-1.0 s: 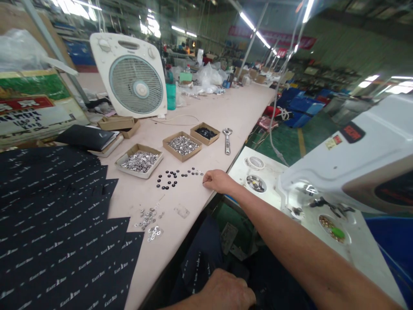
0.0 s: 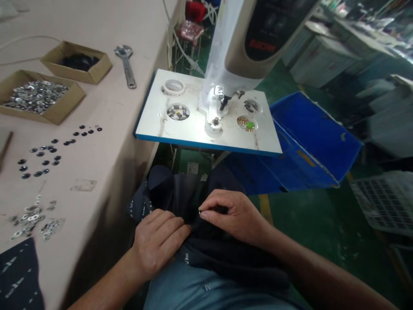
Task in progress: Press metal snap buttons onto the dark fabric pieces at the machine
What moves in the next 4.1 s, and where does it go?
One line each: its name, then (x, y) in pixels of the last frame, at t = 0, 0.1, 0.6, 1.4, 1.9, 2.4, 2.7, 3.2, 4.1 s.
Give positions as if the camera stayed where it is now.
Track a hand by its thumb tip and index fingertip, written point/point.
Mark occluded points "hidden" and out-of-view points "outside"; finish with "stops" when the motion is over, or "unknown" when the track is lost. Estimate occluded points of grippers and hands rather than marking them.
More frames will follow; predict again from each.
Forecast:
dark printed fabric piece: (190, 220) (193, 224) (194, 234) (196, 241) (197, 235) (192, 231) (192, 232) (193, 232) (192, 226)
small metal snap button: (199, 209) (201, 216) (198, 229) (197, 223) hidden hidden hidden hidden hidden
left hand: (182, 238)/(190, 230) (183, 237)/(192, 232) (186, 240)/(193, 235) (181, 230)/(196, 222) (180, 231)/(194, 224) (189, 232)/(189, 235) (193, 233)/(187, 237) (193, 236)/(183, 239) (195, 231)/(190, 233)
right hand: (202, 214)/(200, 214) (204, 219)/(200, 219) (203, 229)/(197, 233) (205, 228)/(195, 230) (205, 247)/(198, 232) (197, 233)/(199, 229) (198, 228)/(199, 231) (200, 228)/(202, 230) (194, 225)/(192, 219)

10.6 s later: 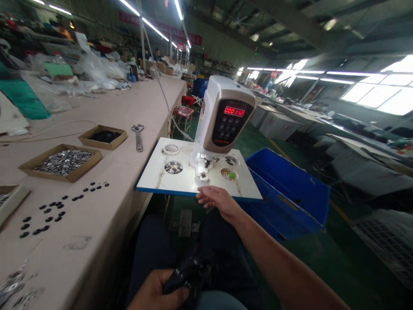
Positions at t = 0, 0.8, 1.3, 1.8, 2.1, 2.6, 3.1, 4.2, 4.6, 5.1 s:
dark printed fabric piece: (188, 276) (200, 248) (208, 219) (203, 201) (202, 199) (205, 199) (203, 198) (202, 199) stops
left hand: (189, 291)/(178, 306) (206, 239)/(203, 239) (210, 207)/(208, 210) (211, 180)/(209, 183) (208, 174)/(207, 177) (207, 172)/(204, 175) (206, 173)/(201, 175) (199, 175)/(196, 172) stops
right hand: (202, 190)/(197, 191) (205, 231)/(200, 234) (212, 193)/(206, 206) (208, 177)/(206, 178) (207, 171)/(206, 172) (207, 169)/(205, 171) stops

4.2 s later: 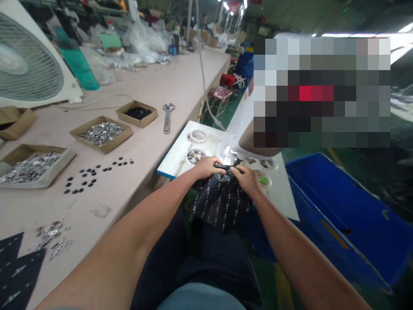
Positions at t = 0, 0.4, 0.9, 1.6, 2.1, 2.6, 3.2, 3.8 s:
dark printed fabric piece: (221, 200) (220, 198) (219, 198) (218, 198) (220, 195) (216, 233) (201, 275) (215, 281)
small metal snap button: hidden hidden hidden hidden hidden (223, 219) (211, 254) (222, 251)
left hand: (224, 173)/(221, 167) (225, 173)/(223, 169) (224, 172)/(223, 169) (224, 173)/(223, 170) (227, 172)/(225, 168) (221, 219)/(214, 218) (207, 255)/(206, 247) (223, 256)/(219, 245)
right hand: (230, 168)/(229, 171) (232, 168)/(229, 169) (232, 169)/(229, 167) (233, 169)/(230, 168) (236, 167)/(233, 165) (227, 215)/(224, 210) (215, 259)/(211, 254) (224, 251)/(217, 254)

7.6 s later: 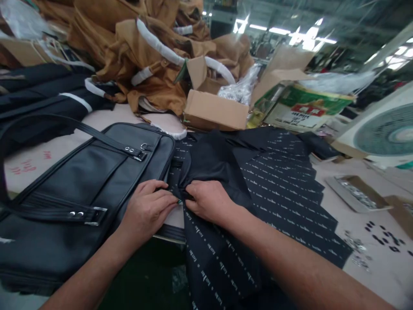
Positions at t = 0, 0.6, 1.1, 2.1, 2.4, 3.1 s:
dark printed fabric piece: (216, 224) (211, 237) (209, 241) (208, 230) (208, 236) (204, 241)
right hand: (188, 199)/(192, 200) (182, 199)/(188, 203) (182, 199)/(188, 203) (184, 202)/(180, 208) (184, 200)/(191, 207) (178, 197)/(189, 204)

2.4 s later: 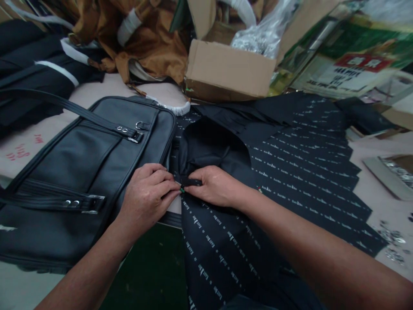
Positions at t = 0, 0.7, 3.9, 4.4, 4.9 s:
dark printed fabric piece: (303, 168) (303, 168) (303, 168) (303, 168) (283, 194)
left hand: (178, 189)/(179, 188) (180, 190)/(178, 188) outside (330, 220)/(312, 199) (355, 205)/(322, 195)
right hand: (188, 188)/(196, 196) (180, 186)/(194, 193) unknown

